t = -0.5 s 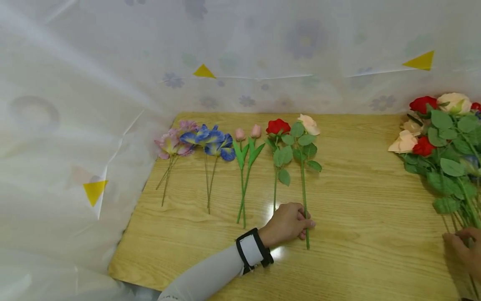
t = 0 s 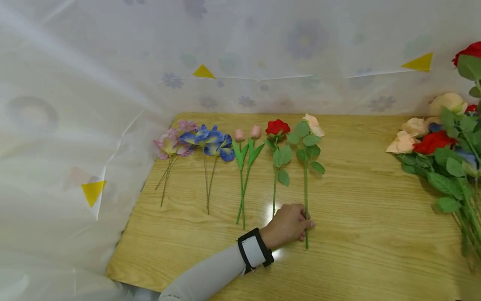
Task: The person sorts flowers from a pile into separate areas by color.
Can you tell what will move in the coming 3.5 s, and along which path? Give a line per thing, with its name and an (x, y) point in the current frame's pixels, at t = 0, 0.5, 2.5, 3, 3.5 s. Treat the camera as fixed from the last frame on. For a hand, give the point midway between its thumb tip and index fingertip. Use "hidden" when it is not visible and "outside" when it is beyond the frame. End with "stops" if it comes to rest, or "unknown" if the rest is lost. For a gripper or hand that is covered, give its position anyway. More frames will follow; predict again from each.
left hand: (315, 226) (311, 209) (278, 198) (280, 199) (280, 194)

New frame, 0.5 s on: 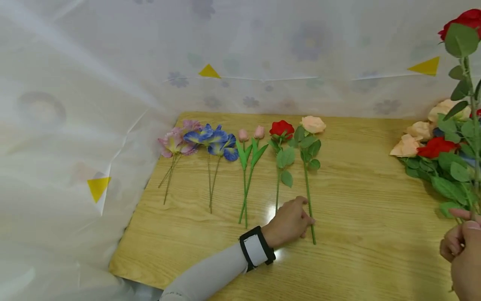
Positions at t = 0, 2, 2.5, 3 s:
left hand: (314, 211) (281, 198) (283, 199) (283, 195)

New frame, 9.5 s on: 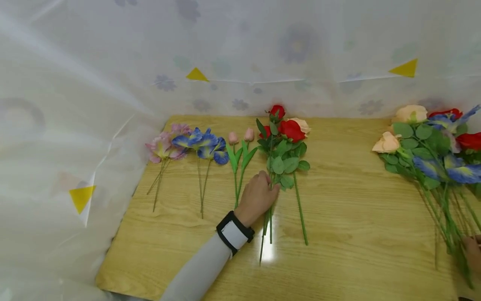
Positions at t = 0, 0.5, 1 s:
left hand: (278, 185) (278, 181) (303, 185)

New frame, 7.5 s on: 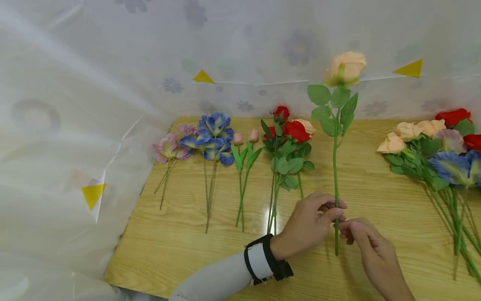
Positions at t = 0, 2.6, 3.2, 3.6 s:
peach rose with curved stem: (335, 142) (325, 175) stops
blue iris: (455, 180) (456, 149) (353, 143) (322, 150)
left hand: (347, 211) (327, 210) (349, 211) (341, 202)
right hand: (351, 226) (458, 210) (368, 210) (344, 216)

